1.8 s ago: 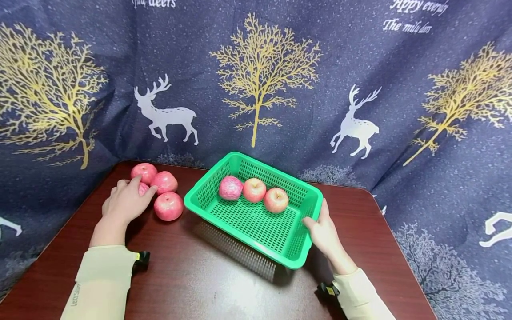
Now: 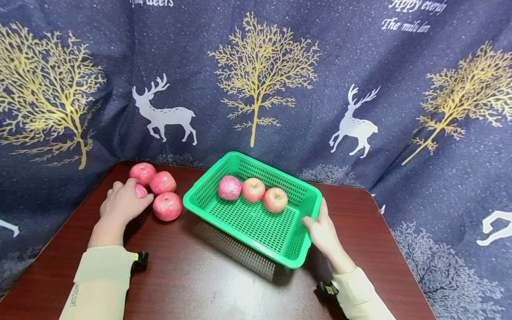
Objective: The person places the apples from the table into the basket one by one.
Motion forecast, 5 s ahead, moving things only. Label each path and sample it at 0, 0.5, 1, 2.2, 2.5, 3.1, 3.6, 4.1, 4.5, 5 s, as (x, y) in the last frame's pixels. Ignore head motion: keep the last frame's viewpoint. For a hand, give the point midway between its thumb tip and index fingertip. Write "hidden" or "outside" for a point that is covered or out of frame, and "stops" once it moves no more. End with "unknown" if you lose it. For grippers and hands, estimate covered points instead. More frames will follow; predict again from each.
striped pink-red apple: (136, 194) (136, 194) (134, 192) (131, 188) (131, 183) (130, 176) (134, 173) (139, 172) (140, 169) (145, 168)
left hand: (143, 189) (142, 189) (140, 188) (137, 182) (137, 177) (134, 168) (137, 165) (142, 162) (143, 159) (148, 158)

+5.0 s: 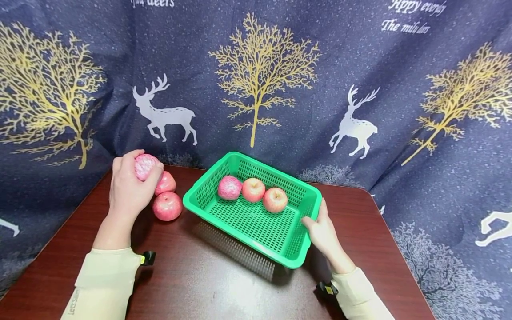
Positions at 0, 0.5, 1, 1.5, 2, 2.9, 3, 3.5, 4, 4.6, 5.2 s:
striped pink-red apple: (146, 168) (153, 169) (164, 171) (176, 174) (186, 176) (200, 180) (201, 180) (206, 183) (211, 185) (219, 188) (223, 191)
left hand: (148, 158) (156, 160) (166, 162) (179, 166) (189, 169) (206, 174) (207, 175) (214, 177) (219, 180) (229, 186) (233, 190)

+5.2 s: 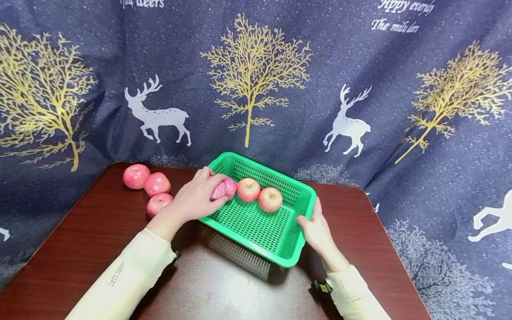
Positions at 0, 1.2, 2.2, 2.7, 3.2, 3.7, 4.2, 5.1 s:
striped pink-red apple: (217, 191) (217, 197) (217, 199) (217, 201) (217, 202) (217, 204) stops
left hand: (227, 191) (225, 200) (224, 204) (225, 206) stops

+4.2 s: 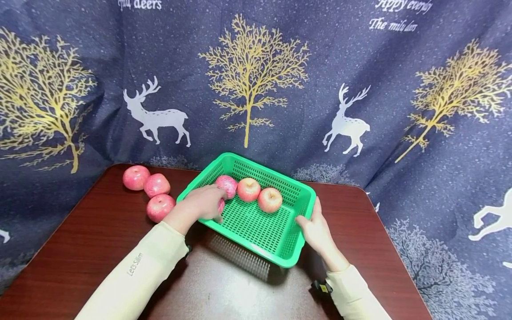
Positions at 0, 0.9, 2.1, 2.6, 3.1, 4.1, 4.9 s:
left hand: (222, 212) (224, 209) (212, 183) (196, 172) (184, 170) (158, 164) (147, 165)

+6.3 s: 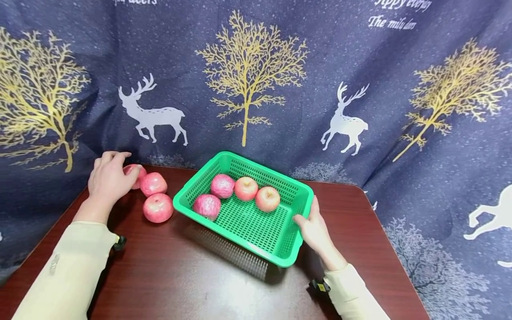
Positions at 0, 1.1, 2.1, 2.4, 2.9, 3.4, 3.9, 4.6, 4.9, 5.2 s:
left hand: (131, 160) (133, 162) (136, 164) (138, 164) (140, 165) (142, 165) (141, 165) (138, 169) stops

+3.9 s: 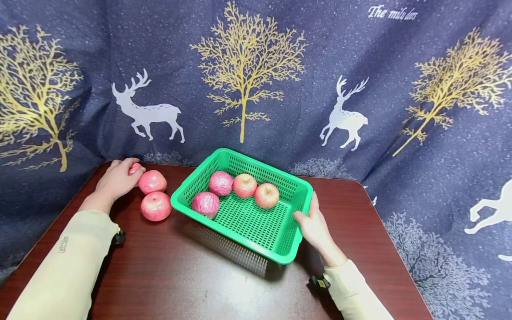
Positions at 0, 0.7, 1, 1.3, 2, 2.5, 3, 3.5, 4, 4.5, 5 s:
smooth red apple: (133, 173) (130, 175) (128, 175) (128, 176) (128, 175) (128, 170) (133, 164) (136, 160) (143, 155) (150, 154) (155, 154)
left hand: (137, 163) (134, 168) (132, 166) (132, 166) (130, 164) (131, 158) (134, 152) (139, 148) (145, 143) (154, 141) (159, 141)

